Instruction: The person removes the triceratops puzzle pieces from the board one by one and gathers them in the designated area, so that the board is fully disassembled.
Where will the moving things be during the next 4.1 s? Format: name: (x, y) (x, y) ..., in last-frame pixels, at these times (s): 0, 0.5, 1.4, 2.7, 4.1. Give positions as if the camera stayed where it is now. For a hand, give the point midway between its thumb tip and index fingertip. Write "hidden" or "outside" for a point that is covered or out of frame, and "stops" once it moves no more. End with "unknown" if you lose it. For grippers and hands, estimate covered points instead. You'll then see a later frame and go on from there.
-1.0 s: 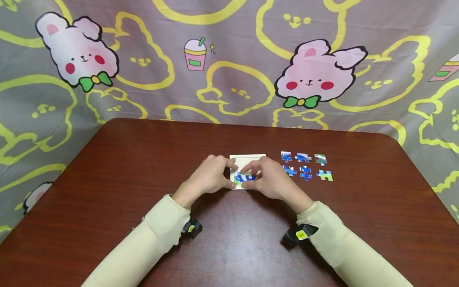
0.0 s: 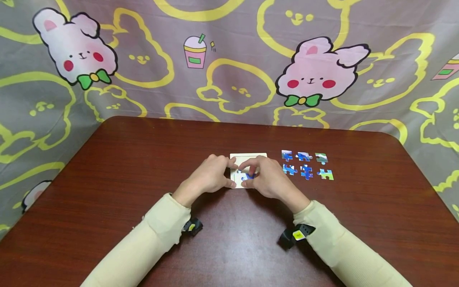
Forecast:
blue and green corner puzzle piece: (240, 176) (241, 177) (241, 176) (242, 177) (264, 169)
right hand: (239, 178) (241, 178) (242, 178) (242, 177) (266, 171)

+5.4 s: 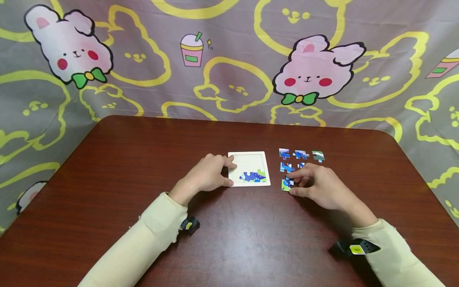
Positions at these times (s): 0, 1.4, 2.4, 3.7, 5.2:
mostly blue edge puzzle piece: (250, 178) (250, 178) (248, 177) (249, 177) (265, 161)
left hand: (235, 175) (238, 176) (238, 177) (238, 180) (248, 182)
right hand: (288, 185) (270, 179) (248, 180) (250, 181) (269, 162)

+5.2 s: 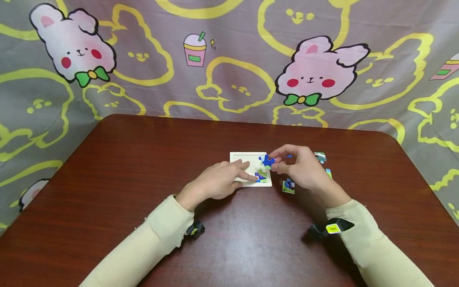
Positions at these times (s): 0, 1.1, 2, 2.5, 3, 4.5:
mostly blue edge puzzle piece: (267, 162) (307, 186) (308, 190) stops
right hand: (271, 163) (310, 187) (312, 187) (305, 183) (267, 176) (258, 177)

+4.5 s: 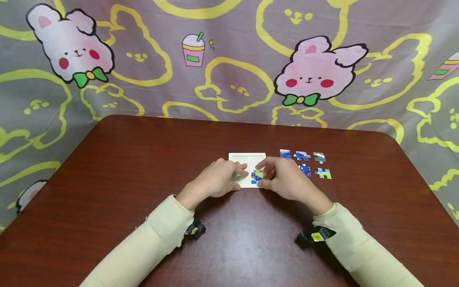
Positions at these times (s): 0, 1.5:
green corner puzzle piece with blue tail: (257, 176) (323, 176)
right hand: (257, 177) (325, 177)

